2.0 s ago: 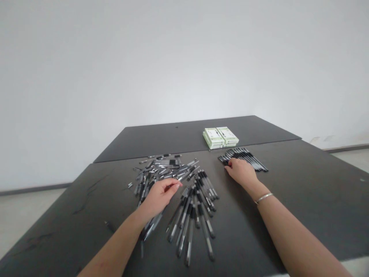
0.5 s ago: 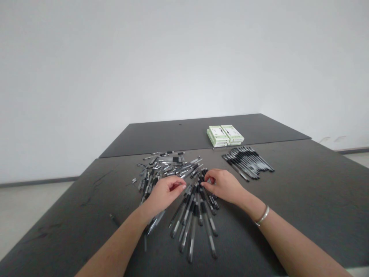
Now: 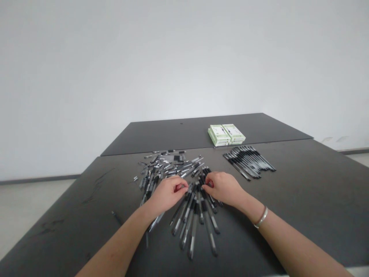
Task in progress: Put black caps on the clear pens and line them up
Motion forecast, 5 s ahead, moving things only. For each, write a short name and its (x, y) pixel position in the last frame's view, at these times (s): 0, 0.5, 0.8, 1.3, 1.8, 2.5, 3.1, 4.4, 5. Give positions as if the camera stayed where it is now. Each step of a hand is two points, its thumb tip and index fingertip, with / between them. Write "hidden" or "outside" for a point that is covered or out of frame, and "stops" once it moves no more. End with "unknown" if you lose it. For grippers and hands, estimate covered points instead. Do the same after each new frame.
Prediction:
clear pen barrel with black grip: hidden (206, 192) (209, 189) (209, 180) (197, 184) (178, 181) (170, 180) (181, 174) (185, 170)
thin black ink refill: hidden hidden hidden hidden hidden hidden (170, 197) (206, 174) (213, 168)
left hand: (185, 188)/(187, 191) (185, 194)/(185, 193) (183, 194)/(183, 192) (181, 189)/(182, 193) (183, 178)/(185, 181) (180, 174)/(180, 181) (176, 170)/(179, 176) (179, 173)/(182, 178) (178, 173)/(184, 170)
right hand: (205, 185)/(208, 185) (202, 186)/(206, 187) (205, 177)/(208, 184) (204, 171)/(206, 178) (196, 179)/(201, 182) (182, 198)/(178, 200) (177, 202)/(177, 202) (202, 172)/(204, 173) (209, 162)/(207, 161)

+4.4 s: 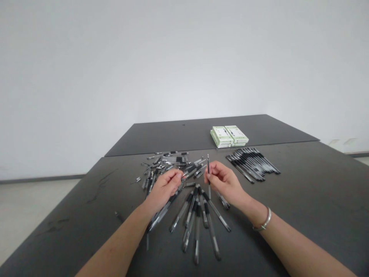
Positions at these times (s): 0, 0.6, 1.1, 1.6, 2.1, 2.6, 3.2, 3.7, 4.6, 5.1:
thin black ink refill: (209, 176) (216, 170) (217, 170) (217, 167) (234, 156) (234, 156) (233, 156) (213, 180) (228, 162) (230, 160)
left hand: (182, 175)/(184, 179) (181, 175)/(187, 171) (181, 175)/(185, 172) (179, 175)/(183, 170) (179, 175)/(182, 171) (180, 174)/(182, 171) (180, 175)/(182, 171) (182, 176)/(184, 173) (186, 183)/(188, 188) (185, 182)/(187, 189)
right hand: (205, 174)/(207, 175) (212, 164)/(210, 163) (213, 164)/(211, 164) (218, 161)/(214, 163) (238, 153)/(234, 156) (239, 151)/(235, 155) (239, 151)/(235, 155) (214, 176)/(208, 173) (233, 156)/(230, 159) (235, 155)/(232, 157)

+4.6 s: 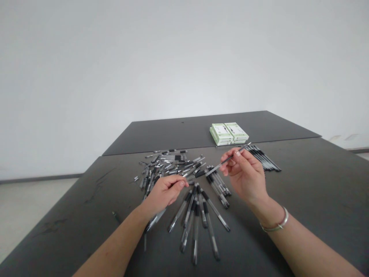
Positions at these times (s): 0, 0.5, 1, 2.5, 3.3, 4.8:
clear pen barrel with black grip: (184, 180) (184, 180) (184, 179) (179, 174) (171, 165) (181, 175)
small silver pen tip: hidden hidden hidden hidden (203, 154) (212, 164)
left hand: (185, 181)/(187, 187) (184, 181)/(186, 188) (185, 181)/(186, 187) (178, 171)/(183, 173) (171, 165)/(175, 168) (180, 175)/(183, 179)
right hand: (234, 153)/(230, 156) (236, 152)/(233, 154) (235, 152)/(232, 154) (214, 160)/(215, 161) (208, 155)/(201, 153) (211, 166)/(209, 162)

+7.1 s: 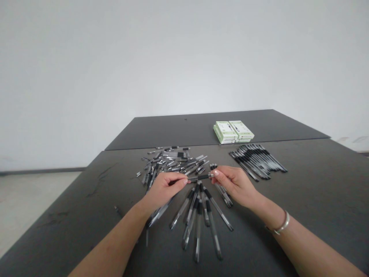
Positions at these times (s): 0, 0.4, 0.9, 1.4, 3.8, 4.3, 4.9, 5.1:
clear pen barrel with black grip: (188, 179) (187, 178) (187, 178) (188, 178) (179, 169) (185, 174) stops
small silver pen tip: (213, 175) (213, 175) (213, 175) (212, 175) (201, 159) (207, 168) stops
pen cap with black clip: hidden hidden hidden hidden (198, 176) (219, 168) stops
left hand: (187, 180)/(191, 185) (186, 179)/(190, 184) (186, 179)/(190, 184) (187, 180)/(190, 185) (180, 169)/(184, 171) (182, 176)/(186, 178) stops
right hand: (214, 172)/(212, 183) (211, 177)/(209, 175) (211, 178)/(208, 170) (212, 175)/(212, 183) (197, 174)/(197, 175) (219, 171)/(214, 167) stops

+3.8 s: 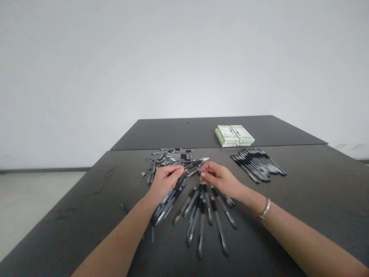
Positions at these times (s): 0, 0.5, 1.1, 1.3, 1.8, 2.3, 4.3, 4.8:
clear pen barrel with black grip: (184, 168) (191, 173) (192, 175) (192, 175) (195, 176) (196, 176) (241, 170) (242, 168)
small silver pen tip: (206, 159) (211, 168) (211, 171) (212, 171) hidden hidden hidden hidden
pen cap with black clip: (202, 176) (223, 168) (224, 169) (224, 169) (220, 174) (219, 175) hidden hidden
left hand: (186, 168)/(189, 171) (188, 175)/(191, 177) (189, 176)/(192, 177) (189, 177)/(192, 177) (190, 179)/(193, 184) (190, 179)/(193, 184) (187, 172)/(189, 174) unknown
right hand: (201, 174)/(201, 175) (223, 171)/(218, 167) (223, 171)/(219, 170) (223, 171)/(220, 169) (219, 176)/(214, 172) (217, 178)/(216, 175) (236, 168)/(240, 169) (240, 166)/(243, 166)

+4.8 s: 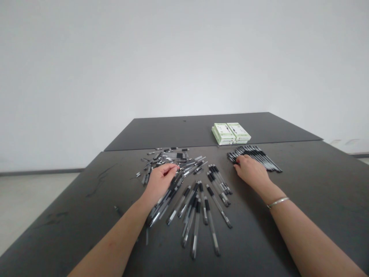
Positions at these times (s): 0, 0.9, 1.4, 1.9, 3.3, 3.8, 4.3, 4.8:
clear pen barrel with black grip: (238, 166) (236, 174) (236, 174) (236, 174) (236, 174) (236, 174) (236, 174) hidden
clear pen barrel with black grip: hidden hidden (173, 187) (171, 185) (158, 165) (158, 166) (163, 162) (166, 163)
thin black ink refill: hidden hidden hidden hidden hidden (183, 180) (201, 168) (212, 154)
right hand: (236, 164)/(239, 163) (201, 169)/(198, 170) (199, 176)/(198, 174) (196, 168)/(193, 169) (189, 175)/(186, 176) (186, 178)/(186, 179) (200, 157)/(198, 151) (223, 149)/(224, 147)

